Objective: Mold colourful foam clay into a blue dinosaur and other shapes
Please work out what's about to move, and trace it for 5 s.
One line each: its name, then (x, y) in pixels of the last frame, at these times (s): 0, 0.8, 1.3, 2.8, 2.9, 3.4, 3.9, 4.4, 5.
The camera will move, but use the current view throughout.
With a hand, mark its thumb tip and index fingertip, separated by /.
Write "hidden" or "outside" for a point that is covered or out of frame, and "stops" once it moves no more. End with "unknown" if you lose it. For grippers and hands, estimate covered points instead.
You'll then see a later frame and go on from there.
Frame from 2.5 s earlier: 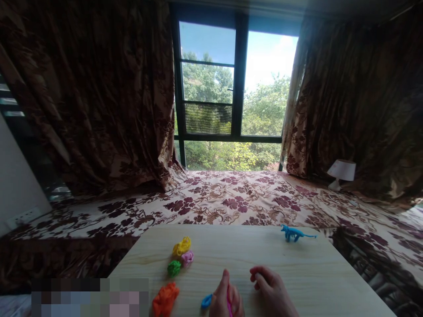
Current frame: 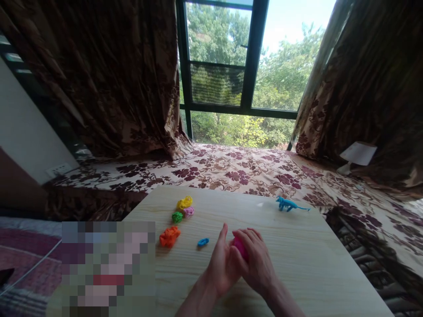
magenta foam clay: (239, 247) (254, 233) hidden (261, 234) (256, 241) (260, 226) (259, 236) (250, 224) (250, 238)
left hand: (231, 226)/(250, 233) (228, 231)/(234, 233) (231, 235)/(235, 233) stops
right hand: (236, 248)/(232, 234) (254, 219)/(254, 235) unknown

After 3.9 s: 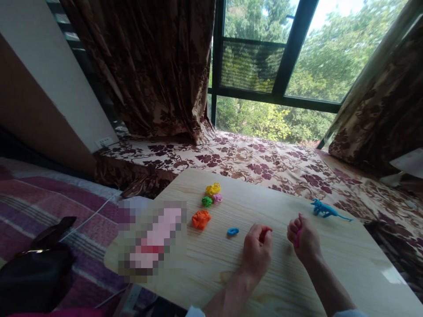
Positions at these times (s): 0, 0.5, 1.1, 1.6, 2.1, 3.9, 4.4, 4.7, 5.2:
magenta foam clay: (298, 238) (287, 223) (288, 238) (285, 223) (292, 230) (280, 233) (276, 227) (279, 239) (275, 226)
right hand: (298, 214)/(300, 227) (289, 213)/(287, 211) (288, 212)/(291, 226) (287, 221)/(285, 212) (294, 225)/(296, 228) (281, 217)/(284, 227) (276, 209)/(277, 218) (282, 228)/(284, 237) (277, 207)/(278, 216)

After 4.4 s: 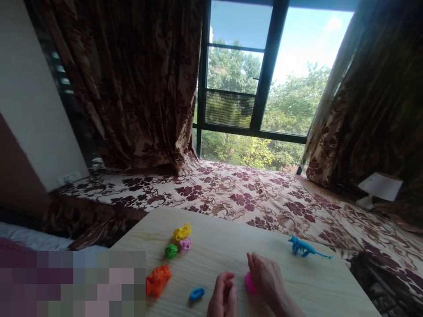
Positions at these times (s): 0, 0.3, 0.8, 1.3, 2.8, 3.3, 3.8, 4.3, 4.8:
magenta foam clay: (251, 283) (254, 302) (250, 280) (246, 293) (257, 281) (251, 289) (246, 297) (251, 316) (251, 285)
right hand: (250, 256)/(252, 268) (256, 284)/(260, 297) (251, 253)/(254, 265) (246, 269)/(250, 281) (251, 276)/(258, 279) (252, 272)/(257, 278) (248, 294)/(253, 305) (253, 300)/(256, 315) (253, 268)/(254, 278)

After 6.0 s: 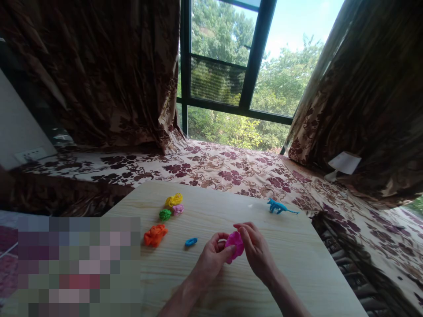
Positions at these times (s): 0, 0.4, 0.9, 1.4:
magenta foam clay: (235, 245) (237, 257) (234, 246) (242, 258)
left hand: (235, 245)/(235, 237) (248, 262)/(248, 255) (229, 239)/(239, 253) (241, 247)/(247, 262)
right hand: (244, 229)/(235, 232) (248, 237)/(243, 252) (248, 238)/(242, 238) (251, 247)/(247, 258)

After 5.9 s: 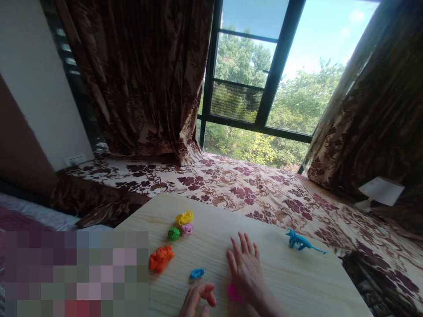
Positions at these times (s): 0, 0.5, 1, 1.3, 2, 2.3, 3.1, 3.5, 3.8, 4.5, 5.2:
magenta foam clay: (233, 291) (231, 293) (229, 295) (228, 296) (243, 289) (251, 275) (244, 260) (243, 261) (243, 260) (241, 262) (219, 248)
green foam clay: (174, 234) (174, 234) (174, 234) (174, 234) (174, 234) (174, 234) (174, 234) (177, 233) (194, 228) (210, 239) (218, 229)
right hand: (231, 255)/(231, 241) (225, 279)/(224, 259) (224, 297)/(222, 271) (228, 269)/(228, 250) (253, 260)/(246, 258) (253, 293)/(246, 286) (250, 268)/(250, 262) (251, 271)/(249, 261) (251, 270)/(249, 261) (249, 271)/(247, 263) (219, 252)/(217, 246)

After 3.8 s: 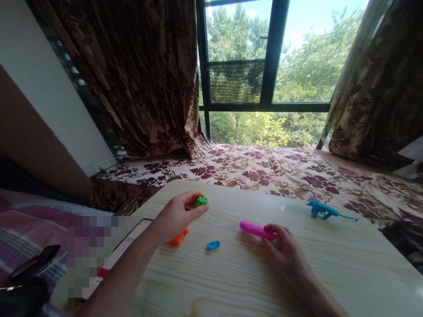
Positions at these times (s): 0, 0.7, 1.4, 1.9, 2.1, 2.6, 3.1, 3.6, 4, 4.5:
magenta foam clay: (258, 231) (256, 233) (230, 219) (223, 223) stops
green foam clay: (202, 202) (219, 211) (226, 200) (264, 230) (276, 232) (272, 235) (266, 235) (268, 239) (269, 240) (266, 232)
left hand: (209, 207)/(206, 197) (224, 196)/(224, 205) (222, 198)/(227, 193) (260, 217)/(272, 226) (266, 224)/(277, 227) (268, 238)/(271, 234) (266, 237)/(266, 238) (262, 230)/(268, 237) (265, 237)/(267, 238) (257, 225)/(259, 223)
right hand: (267, 239)/(264, 230) (265, 240)/(263, 233) (230, 223)/(228, 218) (267, 239)/(266, 221) (276, 238)/(275, 234) (277, 232)/(268, 230) (270, 240)/(268, 241) (276, 237)/(269, 242) (273, 237)/(272, 245) (275, 235)/(271, 231)

